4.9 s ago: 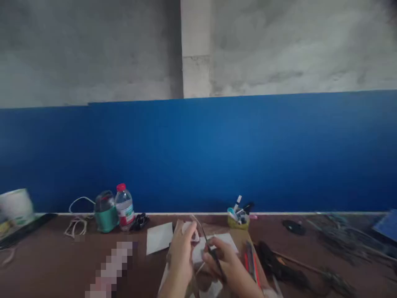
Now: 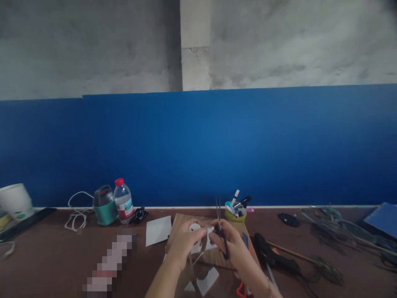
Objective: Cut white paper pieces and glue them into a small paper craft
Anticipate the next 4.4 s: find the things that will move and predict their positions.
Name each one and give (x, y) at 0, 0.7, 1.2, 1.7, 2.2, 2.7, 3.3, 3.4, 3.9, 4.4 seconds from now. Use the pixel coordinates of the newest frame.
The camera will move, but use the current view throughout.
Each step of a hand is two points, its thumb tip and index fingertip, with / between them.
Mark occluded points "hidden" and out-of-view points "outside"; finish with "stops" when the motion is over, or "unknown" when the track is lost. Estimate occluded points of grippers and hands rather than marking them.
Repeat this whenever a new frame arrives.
black-handled scissors: (221, 232) (234, 228) (226, 225) (209, 239) (210, 239) (209, 240) (217, 237) (218, 239) (216, 253) (217, 257)
round white paper craft with drawn face: hidden (210, 218) (206, 219) (191, 212) (190, 210) (191, 210) (189, 208) (192, 209) (201, 216) (215, 224)
right hand: (208, 234)/(212, 229) (222, 223)/(228, 218) (213, 228)/(218, 222) (198, 241)/(202, 245) (197, 240)/(203, 246) (198, 242)/(204, 247) (216, 242)/(218, 238) (223, 247)/(221, 245) (223, 262)/(218, 253) (219, 221)/(220, 230)

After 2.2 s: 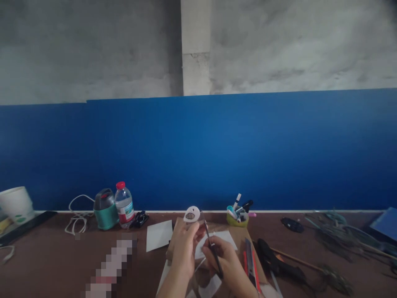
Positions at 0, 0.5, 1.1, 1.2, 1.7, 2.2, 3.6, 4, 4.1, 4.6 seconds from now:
black-handled scissors: (212, 245) (211, 246) (219, 243) (219, 245) (218, 259) (219, 264) stops
round white paper craft with drawn face: (192, 214) (192, 214) (190, 213) (194, 214) (203, 220) (217, 229) (217, 225) (212, 230) (212, 233) (218, 225)
left hand: (200, 222)/(195, 220) (201, 221)/(198, 219) (198, 219)/(196, 218) (201, 221)/(200, 222) (208, 230)/(207, 234) (221, 245)/(218, 238) (213, 229)/(209, 239) (208, 234)/(207, 237) (208, 237)/(208, 239) (209, 233)/(209, 235)
right hand: (199, 246)/(204, 253) (200, 248)/(205, 253) (218, 248)/(220, 244) (225, 254)/(223, 251) (225, 270)/(221, 260) (221, 226)/(222, 236) (222, 225)/(222, 232) (225, 234)/(217, 217) (223, 238)/(214, 219) (222, 226)/(223, 229)

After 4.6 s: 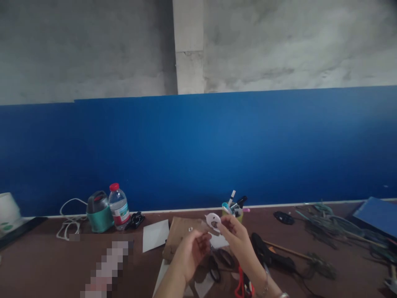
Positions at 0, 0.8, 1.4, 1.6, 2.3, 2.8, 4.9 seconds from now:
round white paper craft with drawn face: (213, 222) (197, 209) (168, 209) stops
red utility knife: (243, 281) (243, 281) (243, 281) (243, 281) (243, 281) (243, 281) (242, 260)
long white paper strip: (218, 242) (218, 242) (218, 242) (218, 242) (218, 242) (218, 242) (199, 218)
left hand: (205, 230)/(205, 232) (203, 242)/(204, 235) (204, 250)/(207, 237) (205, 249)/(208, 235) (210, 248)/(206, 234) (187, 229)/(191, 220) (188, 223)/(186, 219)
right hand: (217, 223)/(219, 226) (203, 210)/(201, 209) (170, 208)/(172, 205) unknown

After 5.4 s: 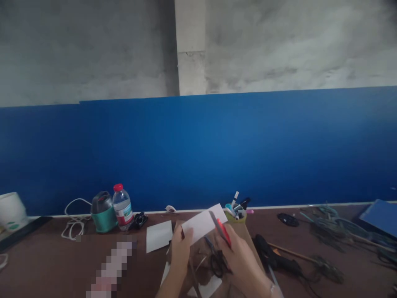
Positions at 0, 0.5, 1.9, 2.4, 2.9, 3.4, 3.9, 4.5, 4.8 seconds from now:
red utility knife: (229, 246) (214, 232) (212, 233) (213, 234) (219, 249) (238, 227) (248, 219) (227, 230) (229, 231)
long white paper strip: (205, 223) (207, 226) hidden (208, 226) (191, 214) (209, 228) (220, 222) (207, 239) (209, 229)

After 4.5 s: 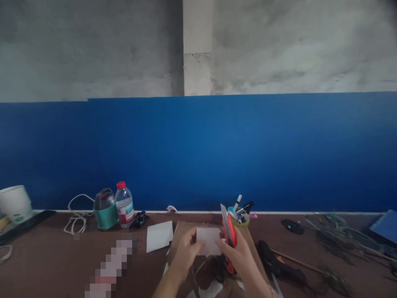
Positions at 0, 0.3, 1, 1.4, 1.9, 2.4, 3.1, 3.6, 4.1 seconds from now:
round white paper craft with drawn face: (172, 209) (172, 209) (172, 209) (172, 209) (172, 209) (172, 209) (183, 213) (192, 216) (198, 228)
red utility knife: (230, 233) (231, 234) (240, 218) (245, 225) (240, 222) (225, 241) (224, 241) (231, 252) (231, 252)
long white paper strip: (209, 241) (211, 232) (201, 226) (203, 227) (207, 233) (208, 252) stops
left hand: (206, 240)/(206, 227) (212, 239)/(211, 230) (202, 230)/(199, 224) (202, 233)/(201, 229) (203, 236)/(201, 227) (186, 229)/(189, 223) (173, 207)/(179, 213) (189, 213)/(190, 209) (197, 227)/(195, 225)
right hand: (218, 238)/(221, 230) (219, 234)/(223, 232) (235, 222)/(224, 215) (241, 219)/(233, 221) (228, 225)/(226, 227) (228, 257)/(229, 261) (230, 247)/(234, 259) (247, 213)/(245, 213) (254, 215)/(258, 211)

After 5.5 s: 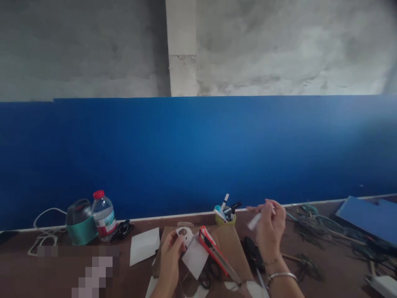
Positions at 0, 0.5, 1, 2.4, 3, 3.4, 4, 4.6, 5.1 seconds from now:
round white paper craft with drawn face: (184, 236) (180, 232) (178, 230) (181, 224) (185, 229) stops
white marker with pink end: (256, 219) (203, 240) hidden hidden (228, 233) (215, 244) stops
pink marker cap: hidden (198, 236) (186, 260) (188, 287) stops
left hand: (185, 235)/(182, 233) (180, 231)/(177, 230) (178, 229)/(176, 229) (180, 229)/(178, 222) (185, 227)/(185, 231) stops
right hand: (263, 202)/(260, 200) (200, 235)/(198, 244) (191, 267)/(186, 268) (203, 257)/(194, 254) (218, 217)/(210, 224) (201, 233)/(204, 235) (201, 232)/(203, 237) (201, 232)/(205, 237) (203, 230)/(206, 235)

